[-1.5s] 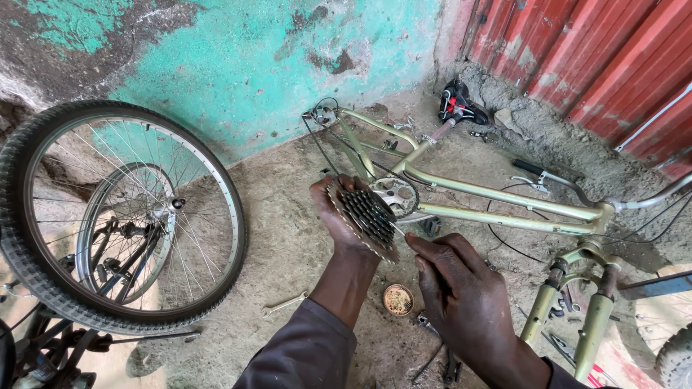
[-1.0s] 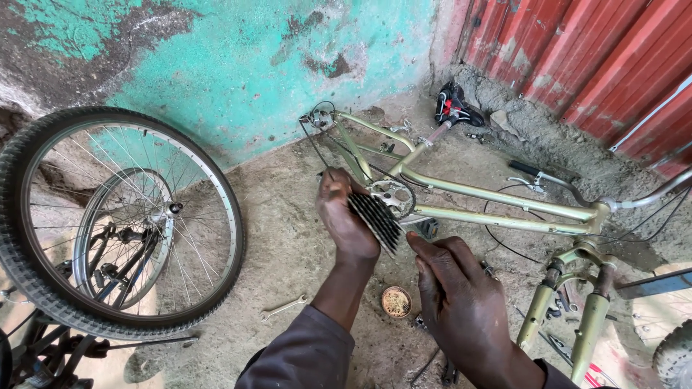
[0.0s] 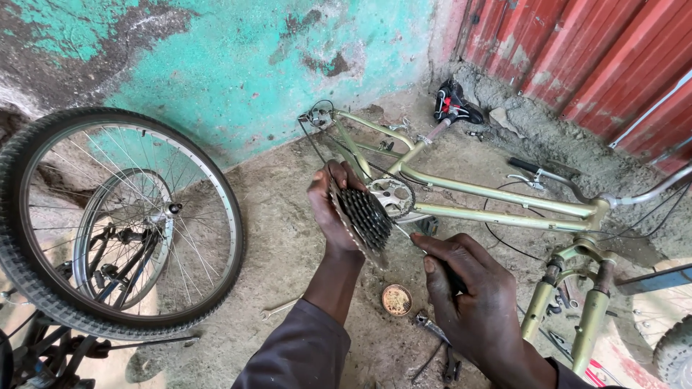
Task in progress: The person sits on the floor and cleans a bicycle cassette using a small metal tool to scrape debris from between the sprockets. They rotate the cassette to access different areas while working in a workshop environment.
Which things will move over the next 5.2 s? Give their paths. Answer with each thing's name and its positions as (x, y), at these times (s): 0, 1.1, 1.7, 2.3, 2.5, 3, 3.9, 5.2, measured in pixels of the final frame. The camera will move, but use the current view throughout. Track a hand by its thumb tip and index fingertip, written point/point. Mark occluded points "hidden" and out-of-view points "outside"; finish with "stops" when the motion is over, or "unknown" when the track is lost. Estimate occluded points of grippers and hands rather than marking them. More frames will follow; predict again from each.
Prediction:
bicycle cassette: (361, 220) (357, 234) (355, 238) (354, 235) (354, 233) (350, 230) (355, 230) (357, 227)
left hand: (346, 181)/(341, 182) (346, 181)/(361, 196) (347, 177)/(364, 199) (333, 178)/(354, 193) (332, 177)/(354, 189) (328, 175)/(345, 190) (325, 171)/(348, 190) (319, 167)/(346, 188)
right hand: (430, 266)/(418, 240) (435, 263)/(422, 239) (429, 255)/(422, 236) (436, 251)/(427, 237) (437, 250)/(428, 236) (435, 254)/(426, 238) (428, 259)/(423, 245) (426, 265)/(422, 252)

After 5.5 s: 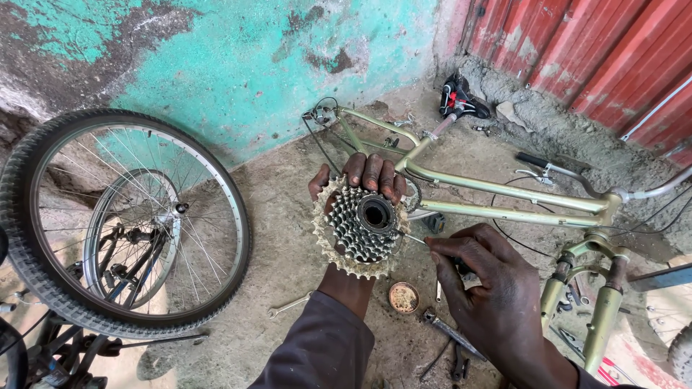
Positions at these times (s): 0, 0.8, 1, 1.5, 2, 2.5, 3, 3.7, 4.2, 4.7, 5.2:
bicycle cassette: (362, 225) (365, 223) (366, 219) (365, 213) (369, 212) (369, 209) (369, 212) (370, 228) (375, 230) (365, 230) (367, 230)
small screwdriver: (424, 242) (423, 234) (413, 238) (422, 234) (424, 239) (427, 231) (443, 229) (435, 230) (419, 239) (421, 241) (415, 237)
left hand: (322, 165)/(349, 187) (332, 198)/(355, 186) (335, 197)/(353, 190) (326, 181)/(350, 183) (324, 176)/(350, 184) (316, 169)/(345, 184) (311, 159)/(341, 180) (344, 149)/(373, 190) (352, 148)/(381, 193) (337, 149)/(369, 192) (339, 147)/(370, 192)
right hand: (436, 262)/(431, 248) (436, 254)/(429, 240) (424, 257)/(420, 249) (436, 255)/(431, 238) (435, 252)/(425, 241) (442, 250)/(435, 234) (455, 245)/(450, 232) (445, 244)/(443, 232) (433, 250)/(430, 243) (442, 256)/(430, 247) (433, 250)/(425, 240)

